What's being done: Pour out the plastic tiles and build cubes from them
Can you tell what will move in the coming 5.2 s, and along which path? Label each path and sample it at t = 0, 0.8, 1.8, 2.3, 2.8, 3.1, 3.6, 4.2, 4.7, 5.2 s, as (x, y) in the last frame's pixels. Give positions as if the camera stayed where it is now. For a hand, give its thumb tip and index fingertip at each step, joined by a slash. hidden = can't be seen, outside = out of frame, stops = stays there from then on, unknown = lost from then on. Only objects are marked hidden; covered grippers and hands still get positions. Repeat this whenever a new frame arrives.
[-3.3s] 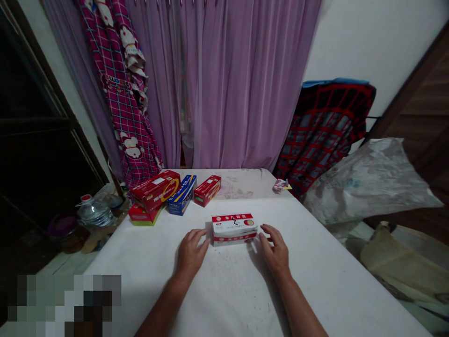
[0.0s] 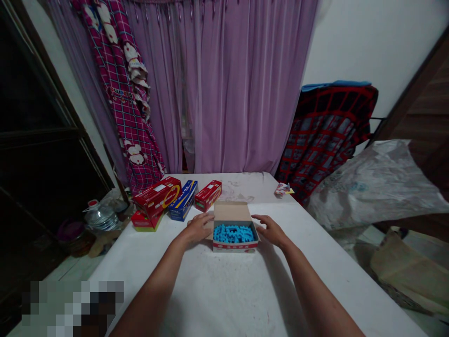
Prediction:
white and red cardboard box: (235, 236) (235, 237) (230, 227) (229, 213) (249, 207) (262, 201) stops
slim red box with gold ring: (208, 195) (208, 195) (208, 195) (208, 195) (208, 195) (208, 195) (211, 193) (192, 239) (180, 252) (181, 256)
bunch of blue plastic tiles: (234, 234) (235, 235) (231, 241) (229, 246) stops
left hand: (210, 230)/(214, 216) (214, 229)/(217, 221) (210, 226)/(210, 227) (210, 215)/(208, 215) (222, 204)/(223, 205) (208, 202)/(205, 198) (208, 201)/(200, 190) (171, 251)/(171, 229) (153, 266)/(160, 236) (154, 268)/(161, 238)
right hand: (258, 227)/(251, 217) (253, 227)/(248, 228) (249, 231)/(247, 231) (251, 220)/(248, 218) (268, 206)/(266, 203) (279, 201)/(279, 200) (279, 204)/(280, 203) (230, 221)/(224, 213) (203, 251)/(196, 231) (198, 249)/(196, 233)

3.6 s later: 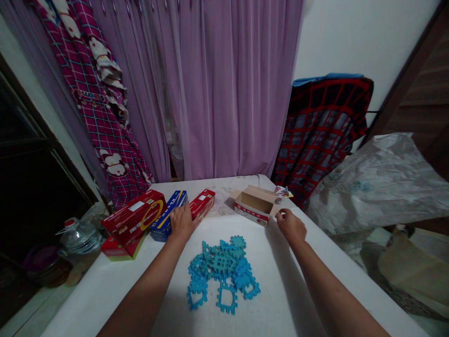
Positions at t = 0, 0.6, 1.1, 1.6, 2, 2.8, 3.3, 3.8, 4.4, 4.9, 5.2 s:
slim red box with gold ring: (201, 204) (176, 268) (157, 294) (157, 301) (157, 296) (156, 295) (156, 299) (160, 296) (153, 302) (159, 298) (166, 292)
bunch of yellow plastic tiles: hidden hidden hidden hidden hidden hidden (153, 300) (153, 300) (153, 300) (159, 294) (166, 286)
left hand: (197, 216)/(188, 203) (148, 292)/(149, 260) (118, 322)/(135, 272) (122, 322)/(136, 274) (120, 323)/(125, 282) (118, 310)/(126, 312) (114, 299)/(113, 286) (133, 285)/(126, 276) (111, 291)/(122, 271) (116, 295)/(132, 274) (122, 295)/(134, 275)
right hand: (279, 213)/(279, 212) (222, 243)/(215, 233) (188, 291)/(179, 262) (181, 290)/(179, 265) (188, 289)/(188, 263) (186, 283)/(192, 287) (190, 267)/(193, 254) (190, 246)/(194, 257) (186, 279)/(176, 265) (191, 266)/(191, 266) unknown

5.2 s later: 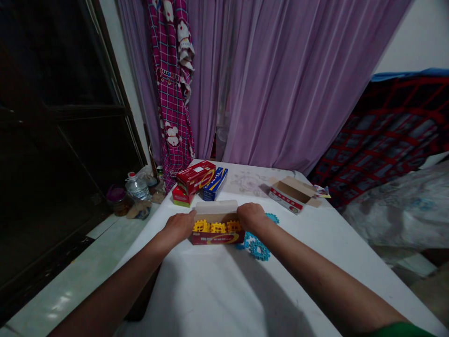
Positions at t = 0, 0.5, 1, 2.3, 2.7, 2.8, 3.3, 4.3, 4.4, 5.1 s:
slim red box with gold ring: (217, 229) (218, 227) (253, 209) (254, 185) (248, 183) stops
large red box with gold ring: (196, 176) (196, 176) (196, 176) (196, 176) (198, 174) (195, 175) (212, 212) (207, 226) stops
bunch of yellow plastic tiles: (217, 227) (217, 227) (250, 211) (255, 241) stops
left hand: (192, 221)/(195, 213) (192, 218)/(197, 214) (228, 209)/(227, 203) (226, 193)/(224, 187) (196, 181)/(182, 168) (194, 181)/(178, 167) (200, 218)/(187, 196) (190, 230)/(186, 204) (189, 230)/(185, 204) (181, 223)/(182, 219)

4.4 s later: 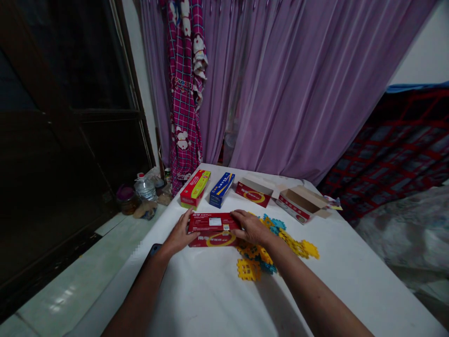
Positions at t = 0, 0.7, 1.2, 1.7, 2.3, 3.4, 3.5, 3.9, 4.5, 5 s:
large red box with gold ring: (213, 229) (214, 233) (214, 231) (213, 230) (214, 230) (259, 209) (253, 212) (254, 203) (267, 193) (303, 190)
bunch of red plastic tiles: hidden (214, 228) (214, 228) (214, 228) (214, 226) (258, 218) (251, 224) (246, 237) (240, 236) (240, 236)
left hand: (196, 234)/(193, 208) (189, 226)/(190, 222) (202, 218)/(193, 203) (191, 216)/(195, 204) (190, 219)/(196, 211) (233, 207)/(232, 206) (228, 210)/(227, 208) (231, 210)/(230, 209) (242, 200)/(242, 200) (234, 203)/(235, 197)
right hand: (233, 233)/(230, 214) (245, 223)/(245, 222) (235, 210)/(235, 207) (237, 215)/(236, 215) (237, 216)/(235, 214) (287, 223)/(280, 213) (283, 226)/(275, 215) (283, 217)/(277, 207) (299, 203)/(294, 195) (330, 194)/(329, 193)

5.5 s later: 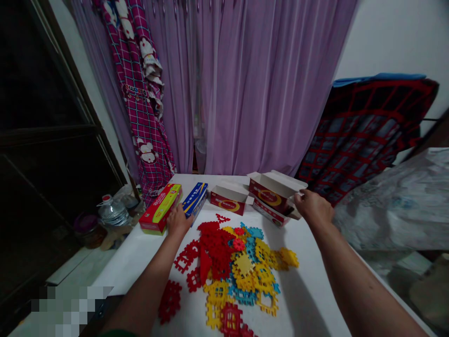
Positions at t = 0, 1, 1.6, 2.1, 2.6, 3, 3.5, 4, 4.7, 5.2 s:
blue cardboard box: (194, 201) (178, 234) (184, 233) (182, 232) (183, 233) (181, 234) (180, 233) (193, 218) (224, 236) (227, 223)
bunch of gray plastic tiles: hidden hidden (184, 235) (184, 235) (184, 235) (184, 235) (183, 236) (196, 222) (224, 260) (211, 240)
left hand: (190, 215)/(181, 204) (164, 252)/(164, 225) (165, 240)/(163, 224) (153, 229)/(150, 227) (171, 241)/(159, 230) (152, 242)/(154, 228) (150, 248)/(155, 233) (168, 228)/(169, 216) (189, 238)/(189, 220) (193, 230)/(193, 212)
right hand: (295, 195)/(298, 192) (203, 228)/(195, 219) (206, 216)/(202, 204) (211, 212)/(206, 208) (211, 212)/(206, 210) (218, 214)/(210, 206) (214, 216)/(207, 211) (231, 206)/(226, 197) (264, 231)/(260, 214) (267, 223)/(262, 209)

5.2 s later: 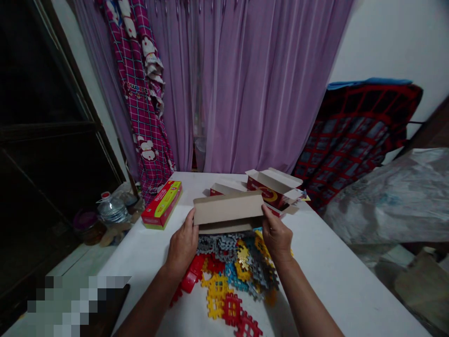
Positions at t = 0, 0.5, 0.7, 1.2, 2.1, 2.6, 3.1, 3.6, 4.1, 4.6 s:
blue cardboard box: (229, 213) (227, 175) (226, 180) (231, 183) stops
red and lime green box: (162, 204) (162, 204) (162, 204) (162, 204) (162, 204) (162, 204) (164, 205) (167, 216) (168, 217) (162, 239)
left hand: (195, 224)/(194, 207) (187, 215)/(183, 201) (190, 230)/(189, 218) (221, 257)/(216, 233) (219, 325)/(217, 266) (177, 235)/(178, 224) (165, 217)/(144, 207) (165, 230)/(144, 219) (162, 236)/(143, 222) (142, 262)/(125, 237)
right hand: (263, 217)/(259, 205) (246, 182)/(248, 182) (241, 181)/(246, 184) (246, 263)/(250, 244) (232, 306)/(234, 266) (258, 265)/(258, 250) (262, 265)/(260, 253) (264, 264)/(261, 251) (265, 265)/(262, 252) (211, 218)/(206, 213)

